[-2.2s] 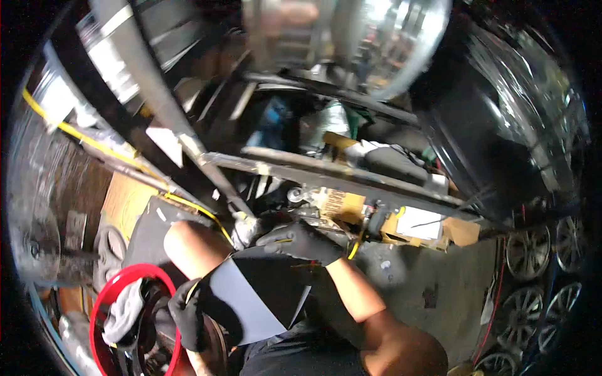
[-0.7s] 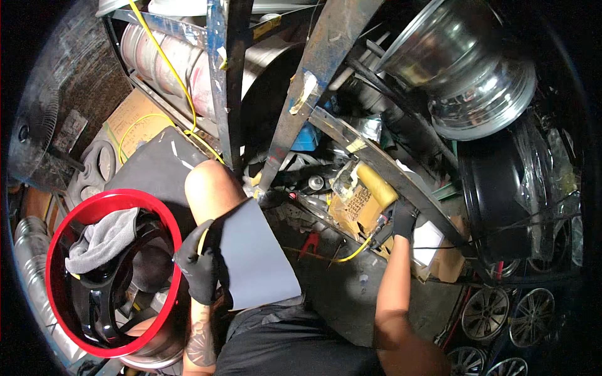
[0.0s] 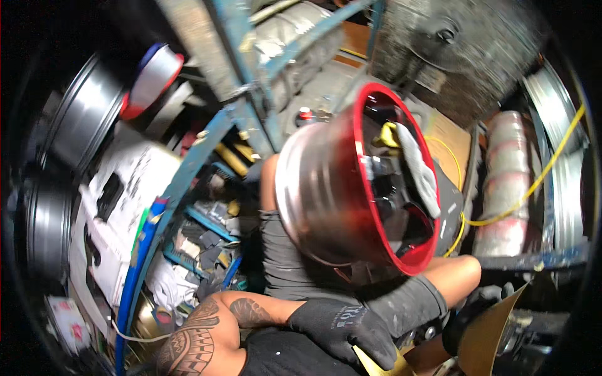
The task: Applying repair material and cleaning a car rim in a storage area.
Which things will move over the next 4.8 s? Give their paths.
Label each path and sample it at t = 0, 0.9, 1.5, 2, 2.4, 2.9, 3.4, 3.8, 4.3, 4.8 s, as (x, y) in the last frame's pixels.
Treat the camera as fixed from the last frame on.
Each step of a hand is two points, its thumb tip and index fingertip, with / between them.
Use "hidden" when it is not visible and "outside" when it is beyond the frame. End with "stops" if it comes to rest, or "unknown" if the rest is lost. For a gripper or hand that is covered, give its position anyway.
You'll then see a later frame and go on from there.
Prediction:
grey sandpaper sheet with yellow backing: (442, 348) (286, 271) (413, 321) (387, 340) (414, 323) (440, 302) (451, 306) (446, 318) (429, 340) (424, 327)
left hand: (364, 363)/(394, 361) (247, 258)/(254, 251) (355, 290)/(392, 268) (373, 321)/(392, 294) (254, 251)/(259, 255) (256, 283)/(260, 284) (237, 305)/(239, 302) (244, 294)/(244, 283) (420, 331)/(442, 304) (412, 307)/(413, 302)
right hand: (429, 270)/(438, 245) (329, 272)/(322, 239) outside/(473, 351) (410, 360)/(404, 338) (428, 332)/(415, 322) (448, 282)/(436, 275) (474, 280)/(462, 272) (491, 295)/(483, 285) (458, 334)/(452, 332) (448, 340)/(451, 336)

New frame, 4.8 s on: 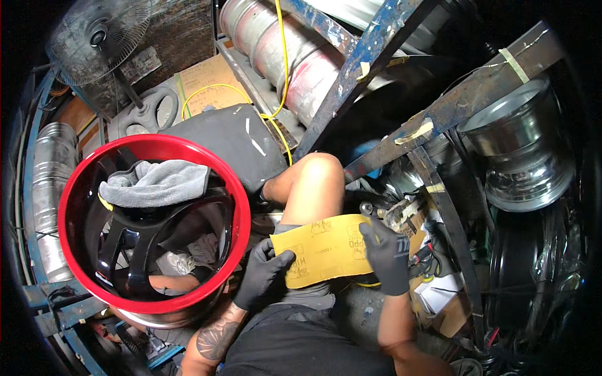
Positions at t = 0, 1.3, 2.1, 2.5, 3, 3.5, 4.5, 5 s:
grey sandpaper sheet with yellow backing: (325, 250) (311, 258) (310, 282) (313, 277) (312, 275) (303, 264) (308, 295) (312, 266)
left hand: (290, 253)/(290, 245) (293, 268)/(292, 263) (286, 273)/(292, 270) (288, 268)/(291, 269) (283, 262)/(286, 261) (276, 261)/(283, 258) (298, 269)/(298, 269) (310, 270)/(295, 240)
right hand: (362, 229)/(362, 218) (301, 294)/(302, 265) (326, 259)/(324, 248) (329, 251)/(329, 245) (332, 259)/(327, 263) (336, 265)/(333, 269) (314, 280)/(311, 269) (331, 272)/(330, 266)

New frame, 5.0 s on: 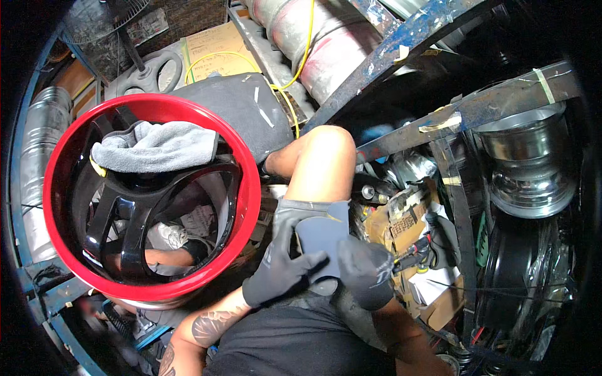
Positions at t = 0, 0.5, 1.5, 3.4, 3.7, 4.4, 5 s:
grey sandpaper sheet with yellow backing: (322, 246) (303, 259) (313, 269) (351, 226) (354, 245) (324, 257) (305, 244)
left hand: (321, 251)/(307, 218) (294, 241)/(291, 222) (311, 233)/(305, 232) (171, 360)/(166, 359) (182, 343)/(180, 328) (304, 271)/(305, 267) (285, 250)/(296, 244)
right hand: (340, 255)/(339, 248) (323, 237)/(320, 223) (319, 234)/(317, 227) (348, 173)/(340, 166) (340, 188)/(342, 185) (358, 230)/(348, 214) (365, 229)/(354, 215)

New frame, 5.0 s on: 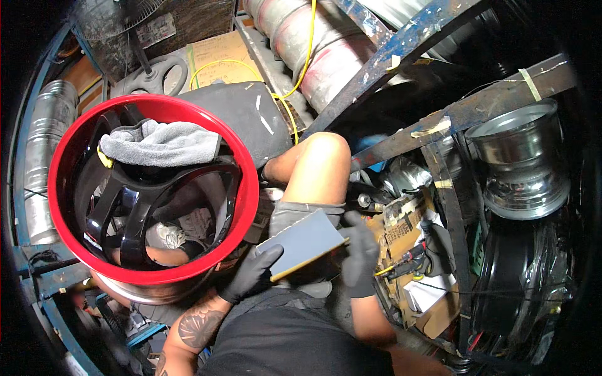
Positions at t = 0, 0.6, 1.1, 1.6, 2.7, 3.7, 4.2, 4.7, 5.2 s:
grey sandpaper sheet with yellow backing: (301, 244) (298, 250) (298, 258) (300, 260) (301, 262) (295, 266) (303, 278) (396, 262) (480, 269)
left hand: (281, 249)/(292, 245) (286, 260)/(289, 251) (293, 256)/(292, 249) (282, 247)/(278, 244) (277, 250)/(280, 250) (296, 251)/(292, 246) (297, 256)/(294, 252) (283, 338)/(302, 320) (276, 331)/(294, 321)
right hand: (360, 231)/(350, 218) (295, 274)/(310, 226) (312, 251)/(311, 232) (310, 241)/(310, 238) (307, 257)/(307, 264) (304, 257)/(301, 251) (301, 261)/(297, 252) (392, 265)/(390, 241) (388, 260)/(381, 230)

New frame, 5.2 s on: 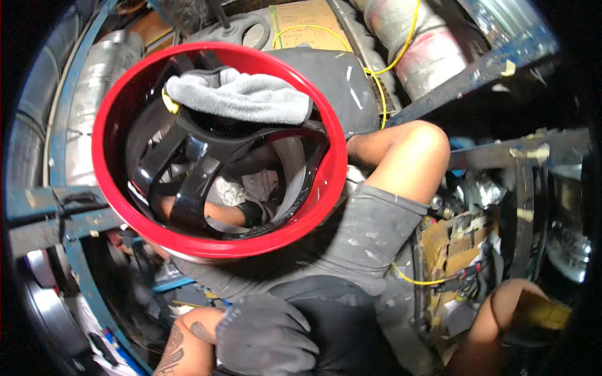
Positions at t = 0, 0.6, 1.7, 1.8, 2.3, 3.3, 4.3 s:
grey sandpaper sheet with yellow backing: (536, 320) (528, 289) (364, 268) (363, 269) (367, 232) (364, 267) (360, 261)
left hand: (326, 328)/(348, 320) (327, 310)/(346, 297) (368, 234)/(365, 232) (372, 241)/(364, 238) (373, 238)/(366, 206) (364, 248)/(362, 243) (354, 234)/(357, 228)
right hand: (464, 282)/(469, 248) (446, 269)/(454, 217) (367, 254)/(361, 245) (368, 253)/(361, 244) (382, 238)/(376, 225) (380, 249)/(373, 235) (377, 236)/(372, 229)

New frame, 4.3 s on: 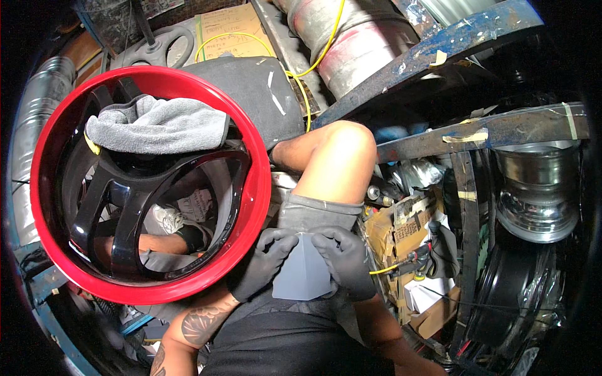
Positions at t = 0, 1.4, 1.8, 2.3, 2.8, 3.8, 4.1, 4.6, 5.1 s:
grey sandpaper sheet with yellow backing: (303, 270) (288, 252) (290, 264) (293, 265) (311, 245) (305, 262) (301, 262) (288, 274) (289, 277)
left hand: (291, 245)/(293, 238) (276, 228)/(300, 221) (268, 221)/(309, 224) (272, 223)/(311, 228) (306, 267)/(306, 239) (299, 265)/(291, 263) (292, 258)/(287, 257) (299, 259)/(293, 260) (296, 260)/(295, 256)
right hand: (313, 243)/(308, 236) (321, 253)/(319, 250) (291, 247)/(291, 235) (299, 249)/(297, 230) (324, 236)/(323, 219) (311, 258)/(307, 255) (312, 258)/(307, 262) (300, 271)/(296, 268) (300, 270)/(293, 265)

